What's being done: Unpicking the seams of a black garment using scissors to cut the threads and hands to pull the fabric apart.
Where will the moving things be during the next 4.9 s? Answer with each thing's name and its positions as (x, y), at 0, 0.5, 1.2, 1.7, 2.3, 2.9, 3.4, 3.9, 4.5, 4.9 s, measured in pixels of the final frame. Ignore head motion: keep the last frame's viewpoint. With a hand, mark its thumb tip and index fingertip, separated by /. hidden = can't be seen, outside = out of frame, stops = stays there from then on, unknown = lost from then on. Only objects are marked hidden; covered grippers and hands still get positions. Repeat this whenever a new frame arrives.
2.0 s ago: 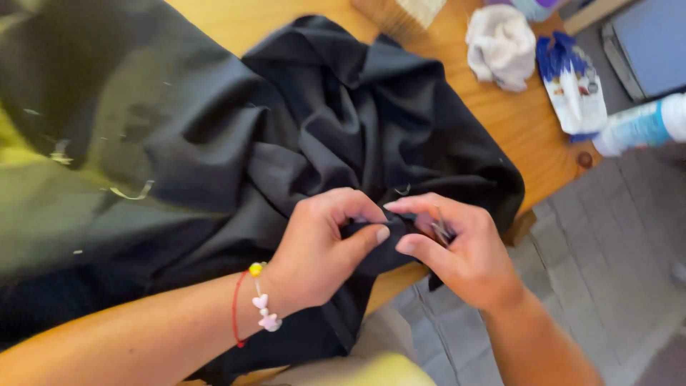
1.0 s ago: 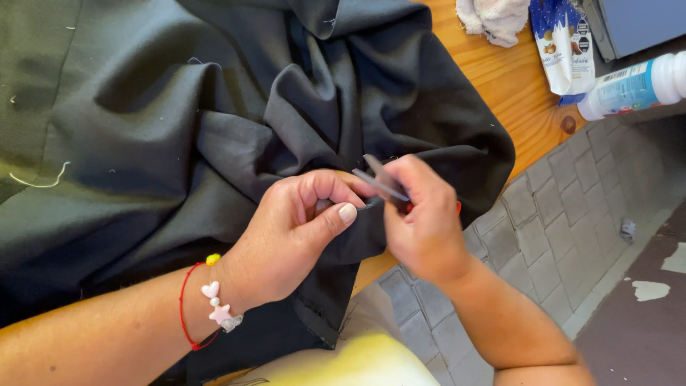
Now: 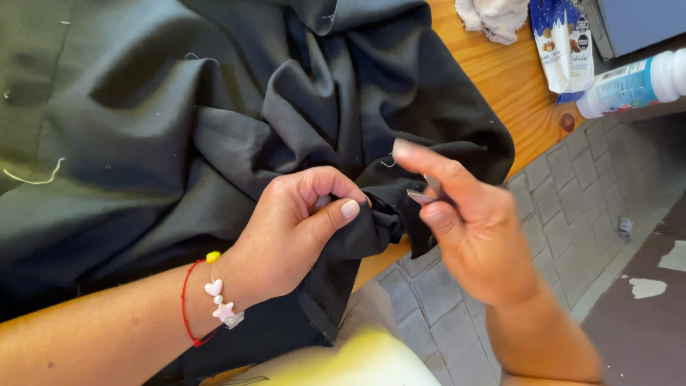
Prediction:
scissors with red and black handles: (444, 204) (450, 211) (450, 212) (455, 216) (458, 219) (458, 219) stops
left hand: (357, 203)/(364, 210) (353, 205)/(362, 212) (353, 212)/(361, 218) (354, 212)/(361, 221) (358, 211)/(362, 221) (357, 212)/(362, 223) (355, 215)/(360, 228) (353, 219)/(364, 218) (355, 218)/(363, 222) (360, 218)/(367, 221)
right hand: (431, 207)/(403, 154) (378, 211)/(420, 219) (371, 213)/(418, 220) (398, 215)/(390, 193) (381, 214)/(412, 226) (373, 216)/(417, 226) (367, 220)/(406, 229) (374, 219)/(415, 231) stops

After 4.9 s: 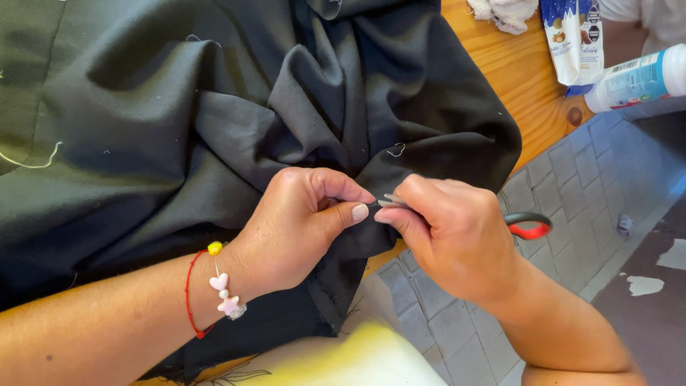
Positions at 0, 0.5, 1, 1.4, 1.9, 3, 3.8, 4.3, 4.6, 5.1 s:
right hand: (380, 208)/(421, 220) (383, 211)/(423, 221) (375, 209)/(409, 222) (382, 212)/(424, 223) (377, 207)/(407, 219) (375, 208)/(406, 220) (380, 211)/(414, 222) (395, 204)/(396, 184) (386, 210)/(385, 193) (448, 210)/(415, 187)

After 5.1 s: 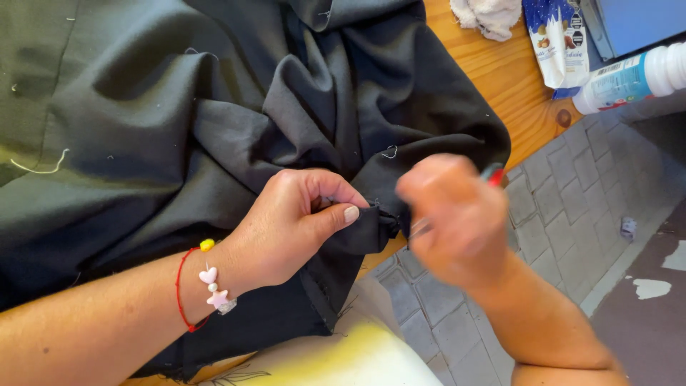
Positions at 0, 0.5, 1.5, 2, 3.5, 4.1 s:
scissors with red and black handles: (456, 202) (438, 221) (454, 230) (446, 237) (443, 241) (446, 228)
left hand: (354, 211)/(365, 215) (362, 218)/(373, 221) (377, 229)/(343, 252) (367, 235)/(333, 266) (365, 230)/(346, 245) (367, 229)/(354, 234)
right hand: (433, 206)/(402, 186) (373, 229)/(376, 214) (413, 222)/(401, 219) (403, 244)/(393, 247) (403, 257)/(391, 270) (387, 232)/(392, 241)

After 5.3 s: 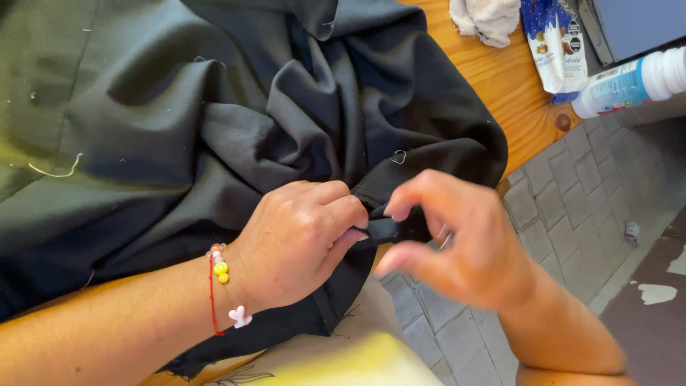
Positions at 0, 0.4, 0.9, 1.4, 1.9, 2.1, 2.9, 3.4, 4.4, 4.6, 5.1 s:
black garment: (247, 145) (245, 145) (181, 162) (186, 161) (181, 155) (178, 159) (176, 158) (172, 162) (169, 168) (169, 165) (171, 162)
scissors with red and black handles: (453, 236) (441, 237) (447, 229) (428, 247) (444, 245) (430, 218) (420, 187) (398, 197) (369, 215) (378, 220) (388, 177)
left hand: (356, 227)/(350, 229) (356, 224)/(350, 231) (382, 261)/(373, 244) (358, 241)/(365, 249) (317, 215)/(341, 220) (316, 225)/(315, 221) (226, 220)/(249, 217) (247, 226)/(270, 212) (295, 237)/(292, 247) (292, 237)/(289, 250) (314, 231)/(311, 230)
right hand: (374, 267)/(396, 218) (381, 228)/(382, 238) (396, 235)/(389, 245) (441, 247)/(404, 252) (395, 248)/(400, 269) (397, 212)/(397, 232) (369, 190)/(357, 177) (328, 229)/(341, 227) (329, 227)/(343, 249) (356, 229)/(350, 251) (336, 198)/(343, 205)

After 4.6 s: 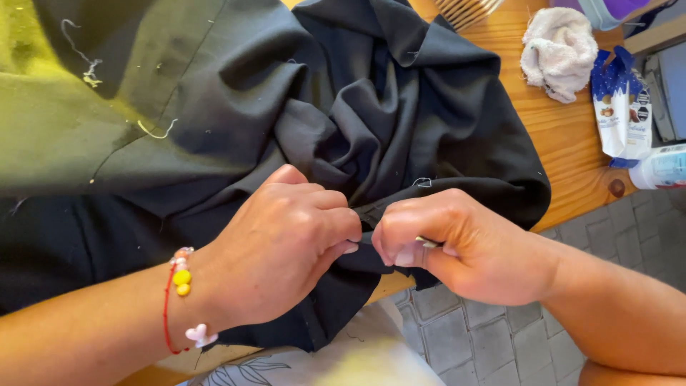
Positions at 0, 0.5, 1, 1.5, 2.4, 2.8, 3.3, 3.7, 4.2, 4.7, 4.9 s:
scissors with red and black handles: (437, 243) (458, 206) (435, 224) (440, 204) (446, 214) (465, 218) (446, 216) (462, 220) (454, 215) (468, 218) (463, 230)
left hand: (348, 242)/(343, 253) (368, 240)/(366, 239) (363, 236)/(362, 232) (339, 222)/(349, 228) (337, 213)/(339, 227) (359, 212)/(359, 227) (360, 215)/(352, 235) (349, 213)/(337, 234) (354, 213)/(349, 231) (364, 241)/(362, 239) (357, 222)/(356, 233)
right hand: (412, 247)/(405, 267) (402, 214)/(409, 222) (374, 253)/(375, 214) (406, 200)/(401, 205) (401, 204)/(403, 216) (406, 207)/(389, 204) (395, 212)/(384, 226) (392, 214)/(387, 204) (383, 216)/(372, 213) (400, 211)/(405, 215) (401, 233)/(397, 226)

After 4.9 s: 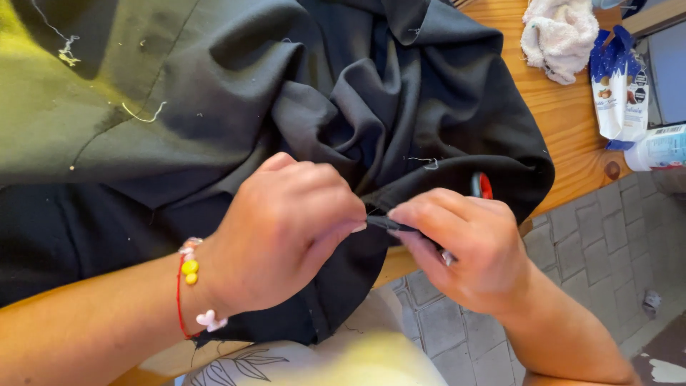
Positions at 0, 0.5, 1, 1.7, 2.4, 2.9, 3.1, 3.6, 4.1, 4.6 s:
scissors with red and black handles: (466, 218) (466, 233) (449, 225) (443, 212) (431, 203) (459, 224) (430, 225) (491, 208) (497, 225) (463, 202)
left hand: (357, 213)/(356, 224) (372, 253)/(354, 243) (368, 261)/(338, 269) (369, 278)/(365, 270) (371, 293)/(369, 280) (364, 289)/(369, 271) (369, 286)/(363, 274) (368, 257)/(364, 248) (367, 235)/(354, 228) (317, 216)/(326, 217)
right hand: (402, 223)/(398, 215) (387, 250)/(410, 236) (378, 245)/(378, 235) (393, 228)/(385, 234) (374, 200)/(377, 217) (416, 230)/(432, 233) (403, 249)/(401, 251) (399, 286)/(417, 210) (460, 204)/(439, 206) (430, 191)/(400, 181)

